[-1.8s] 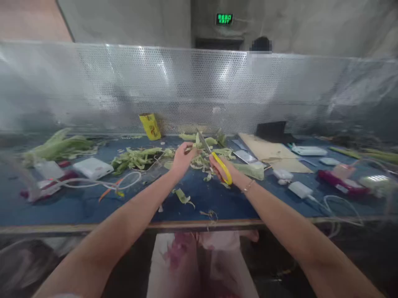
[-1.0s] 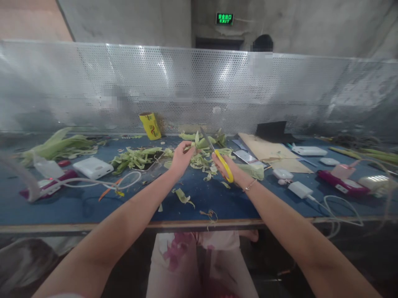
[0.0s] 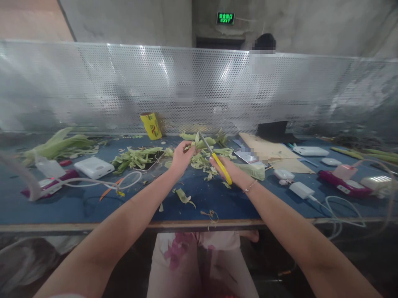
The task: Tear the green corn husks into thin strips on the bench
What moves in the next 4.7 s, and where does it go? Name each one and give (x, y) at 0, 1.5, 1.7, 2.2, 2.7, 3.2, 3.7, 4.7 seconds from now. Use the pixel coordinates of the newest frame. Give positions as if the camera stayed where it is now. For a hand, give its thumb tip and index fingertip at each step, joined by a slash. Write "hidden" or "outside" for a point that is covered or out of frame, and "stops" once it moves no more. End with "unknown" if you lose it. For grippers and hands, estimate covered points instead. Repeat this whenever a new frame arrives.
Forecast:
small green corn husk piece: (197, 142) (186, 137) (186, 136) (189, 140) (193, 148) (191, 148) (191, 148) (189, 144)
left hand: (196, 146)/(194, 146) (188, 142)/(182, 143) (187, 142)/(181, 143) (189, 143)/(184, 146) (188, 146)/(184, 147) (188, 146)/(187, 146) (188, 146)/(186, 146) (187, 144)/(183, 145)
right hand: (207, 159)/(216, 167) (210, 156)/(216, 167) (206, 163)/(214, 170) (211, 159)/(219, 166) (214, 156)/(222, 162) (215, 156)/(223, 163) (216, 154)/(224, 164) (213, 159)/(222, 160)

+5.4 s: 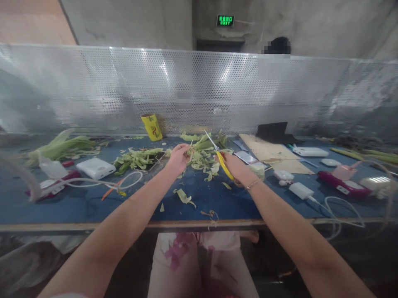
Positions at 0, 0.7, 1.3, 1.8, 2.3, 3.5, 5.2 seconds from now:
yellow and red handled scissors: (220, 157) (219, 170) (220, 175) stops
small green corn husk piece: (192, 148) (190, 148) (206, 156) (207, 154) (206, 154) (206, 154) (183, 148)
left hand: (191, 146)/(186, 147) (191, 145)/(185, 147) (206, 156)/(204, 155) (205, 153)/(202, 155) (205, 152)/(202, 154) (207, 156)/(206, 158) (184, 148)/(183, 148)
right hand: (215, 157)/(221, 161) (220, 166)/(225, 167) (207, 162)/(208, 157) (208, 158)/(210, 154) (210, 156)/(212, 152) (208, 158)/(210, 157) (211, 160)/(210, 153)

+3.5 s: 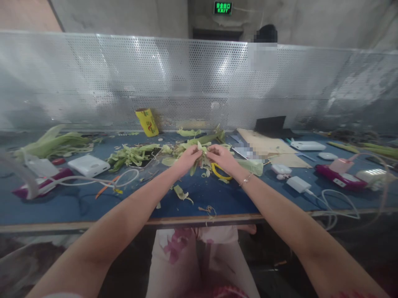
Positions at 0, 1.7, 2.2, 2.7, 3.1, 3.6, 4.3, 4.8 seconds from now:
small green corn husk piece: (203, 150) (179, 144) hidden hidden hidden hidden hidden hidden
left hand: (204, 152)/(203, 153) (180, 144)/(179, 144) (156, 142)/(141, 135) (165, 143)/(154, 132) (185, 160)/(187, 157) (182, 159)/(185, 160) (177, 157)/(179, 157) (173, 149)/(176, 149)
right hand: (205, 153)/(207, 152) (209, 155)/(207, 148) (208, 160)/(206, 158) (206, 167)/(206, 168) (206, 167)/(205, 168) (206, 147)/(198, 143) (203, 141)/(200, 139) (199, 145)/(194, 136)

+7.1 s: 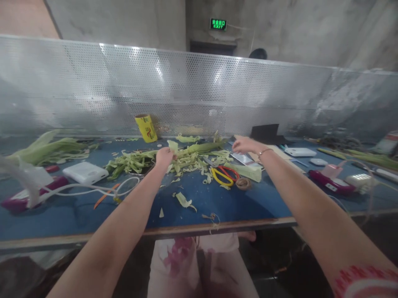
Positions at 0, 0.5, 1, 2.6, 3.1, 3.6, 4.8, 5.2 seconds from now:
yellow and red handled scissors: (220, 174) (220, 174) (220, 174) (220, 174) (219, 173) (220, 169) (226, 153) (227, 160)
wide pale green corn husk: (248, 172) (251, 172) hidden (212, 164) (201, 160) (201, 162) (193, 162) (187, 161)
right hand: (233, 152)/(233, 150) (241, 168)/(241, 164) unknown

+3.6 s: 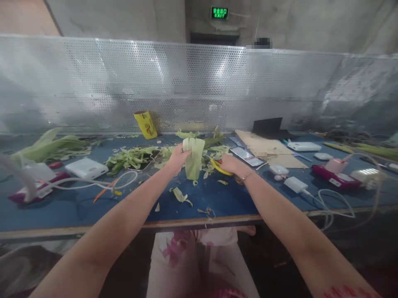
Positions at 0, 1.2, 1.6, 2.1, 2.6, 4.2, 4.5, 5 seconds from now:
yellow and red handled scissors: (217, 165) (221, 148) (223, 155) (219, 159) (220, 159) hidden (235, 165) (235, 165)
wide pale green corn husk: (194, 157) (186, 158) (180, 156) (182, 156) (182, 157) (181, 154) (193, 162) (197, 168)
left hand: (194, 152)/(195, 145) (192, 151)/(190, 152) (186, 152)/(183, 154) (188, 156)/(183, 157) (189, 158)/(181, 158) (188, 147)/(185, 146) (199, 150)/(196, 149) (204, 154)/(201, 152)
right hand: (220, 167)/(221, 166) (222, 152)/(222, 143) (224, 159)/(221, 151) (223, 164)/(216, 156) (224, 164)/(216, 157) unknown

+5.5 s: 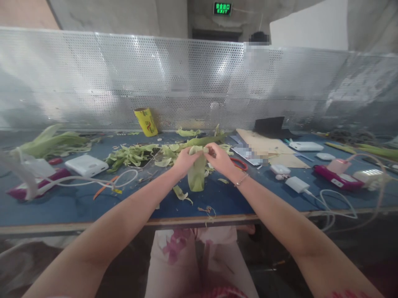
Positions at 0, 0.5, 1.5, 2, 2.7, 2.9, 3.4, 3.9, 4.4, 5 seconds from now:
wide pale green corn husk: (197, 168) (196, 169) (196, 167) (198, 167) (197, 166) (198, 166) (199, 166) (197, 165) (201, 161) (205, 163)

